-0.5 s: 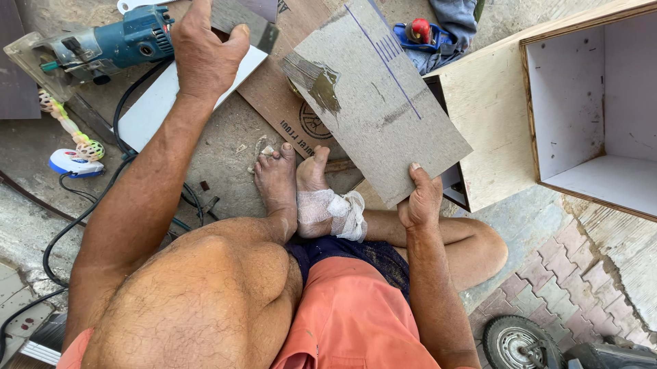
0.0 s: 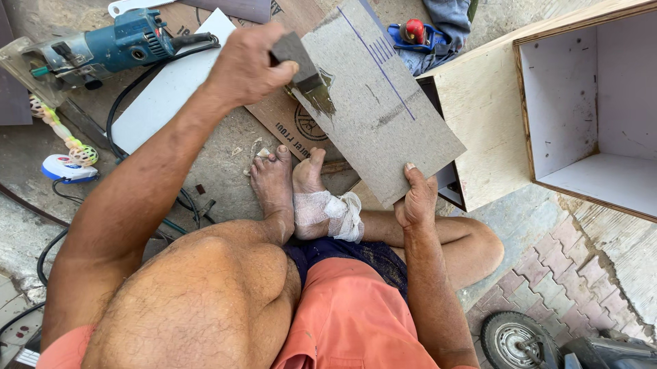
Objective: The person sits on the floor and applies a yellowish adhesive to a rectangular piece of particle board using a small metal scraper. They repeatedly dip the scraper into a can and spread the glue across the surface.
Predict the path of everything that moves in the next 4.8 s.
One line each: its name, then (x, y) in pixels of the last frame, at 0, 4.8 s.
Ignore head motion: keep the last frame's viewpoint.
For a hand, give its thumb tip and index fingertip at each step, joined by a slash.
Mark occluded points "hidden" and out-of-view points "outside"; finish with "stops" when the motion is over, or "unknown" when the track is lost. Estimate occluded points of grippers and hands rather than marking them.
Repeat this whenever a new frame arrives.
rectangular gray board: (372, 98) (344, 120)
right hand: (410, 167)/(411, 154) (391, 184)/(395, 171)

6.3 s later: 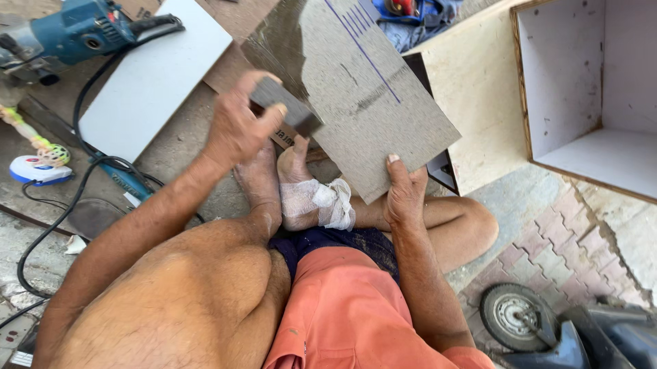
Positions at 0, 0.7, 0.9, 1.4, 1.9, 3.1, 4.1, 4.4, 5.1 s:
rectangular gray board: (349, 87) (344, 93) (343, 94) (346, 96) (343, 98) (344, 100) (341, 99) (339, 100) (334, 98)
small flat scraper: (284, 106) (279, 123) (290, 160) (224, 40) (250, 82) (224, 45) (289, 134) (226, 63) (250, 100)
left hand: (271, 89)/(263, 66) (267, 131)/(265, 127) (274, 179)/(274, 171) (212, 36)/(209, 27) (251, 74)/(246, 72) (211, 45)/(208, 42) (271, 110)/(271, 108) (209, 63)/(204, 59) (240, 91)/(233, 83)
right hand: (393, 159)/(399, 141) (381, 163)/(384, 146) (379, 163)/(381, 149) (378, 169)/(381, 151) (375, 169)/(378, 154) (376, 170)/(379, 152) (373, 169)/(375, 154) (372, 169)/(374, 152) (368, 171)/(368, 157)

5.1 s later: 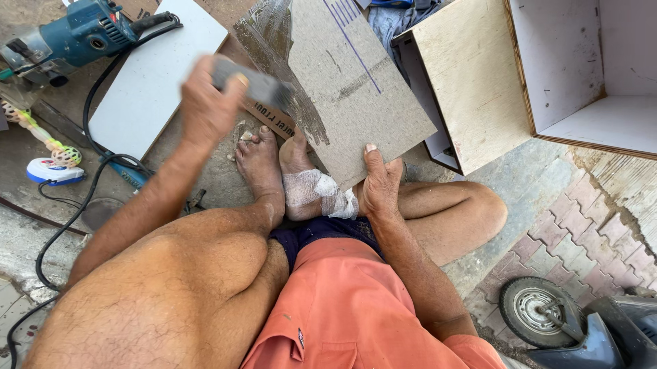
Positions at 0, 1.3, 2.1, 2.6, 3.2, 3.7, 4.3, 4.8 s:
small flat scraper: (251, 84) (246, 28) (255, 61) outside (273, 40) (264, 73) (296, 145) (269, 104)
left hand: (242, 75)/(235, 68) (229, 25)/(223, 17) (249, 57)/(244, 52) outside (267, 34)/(262, 22) (262, 78)/(257, 85) (295, 142)/(284, 144) (260, 110)/(259, 110)
right hand: (370, 149)/(370, 137) (368, 152)/(374, 137) (363, 152)/(361, 142) (363, 151)/(367, 137) (362, 154)/(365, 141) (364, 153)/(367, 138) (368, 153)/(370, 140) (380, 142)/(389, 124)

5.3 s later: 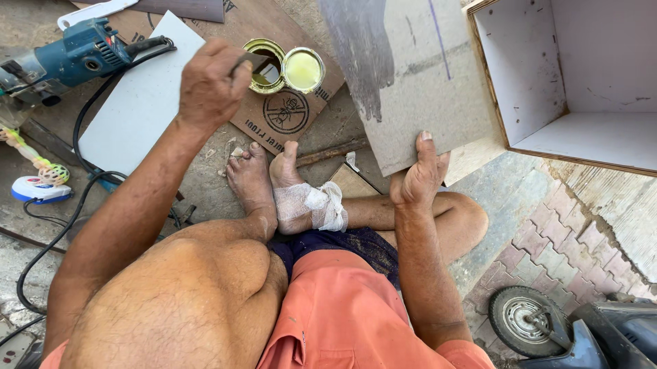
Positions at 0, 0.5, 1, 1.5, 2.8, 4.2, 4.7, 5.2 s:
rectangular gray board: (409, 64) (373, 72) (363, 72) (354, 81) (389, 141) (377, 145) stops
small flat scraper: (249, 64) (241, 50) (233, 52) (219, 47) (396, 72) (377, 47) (382, 120) (377, 125)
left hand: (239, 61)/(239, 67) (229, 42)/(220, 59) (212, 38)/(215, 41) (197, 34)/(200, 35) (383, 61)/(378, 53) (377, 36)/(377, 25) (377, 102)/(380, 82) (373, 113)/(376, 97)
right hand: (424, 136)/(439, 119) (400, 147)/(410, 131) (391, 141)/(398, 124) (383, 146)/(390, 129) (395, 213)/(401, 194) (389, 208)/(390, 195) stops

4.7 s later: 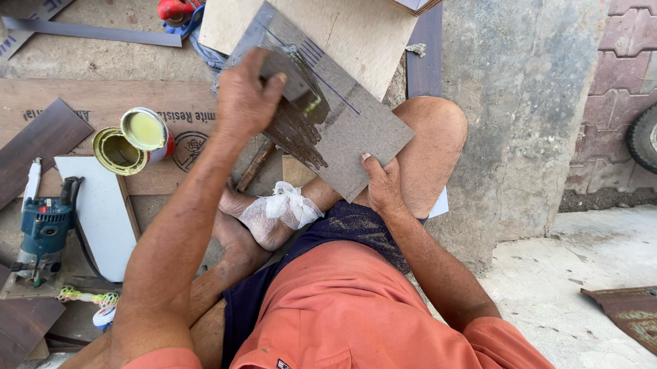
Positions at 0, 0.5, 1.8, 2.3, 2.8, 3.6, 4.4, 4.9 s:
small flat scraper: (289, 82) (286, 92) (244, 28) (341, 100) (205, 43) (215, 19) (329, 81) (245, 52)
left hand: (270, 72)/(257, 51) (272, 86)/(262, 70) (237, 27)/(235, 22) (350, 119)/(346, 104) (188, 32)/(181, 29) (197, 1)/outside (316, 65)/(304, 55) (230, 48)/(226, 53)

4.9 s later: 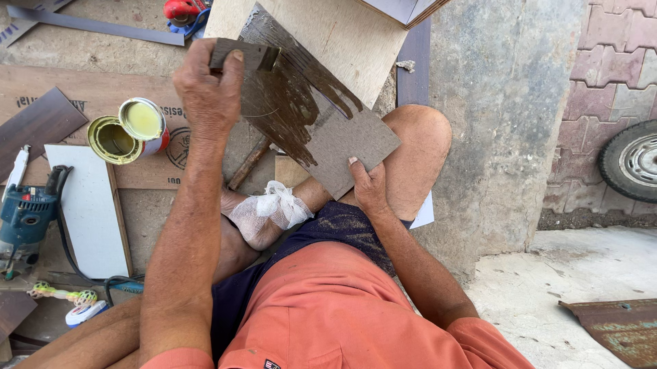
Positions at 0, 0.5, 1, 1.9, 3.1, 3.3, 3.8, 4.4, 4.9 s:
small flat scraper: (244, 55) (349, 128) (221, 84) (327, 105) (294, 78) (343, 106) (287, 83) (298, 81) (269, 70)
left hand: (231, 51)/(226, 55) (353, 142)/(349, 137) (211, 76)/(206, 70) (304, 91)/(297, 81) (291, 74)/(286, 78) (347, 125)/(340, 125) (291, 89)/(285, 87) (280, 76)/(274, 75) (261, 66)/(254, 65)

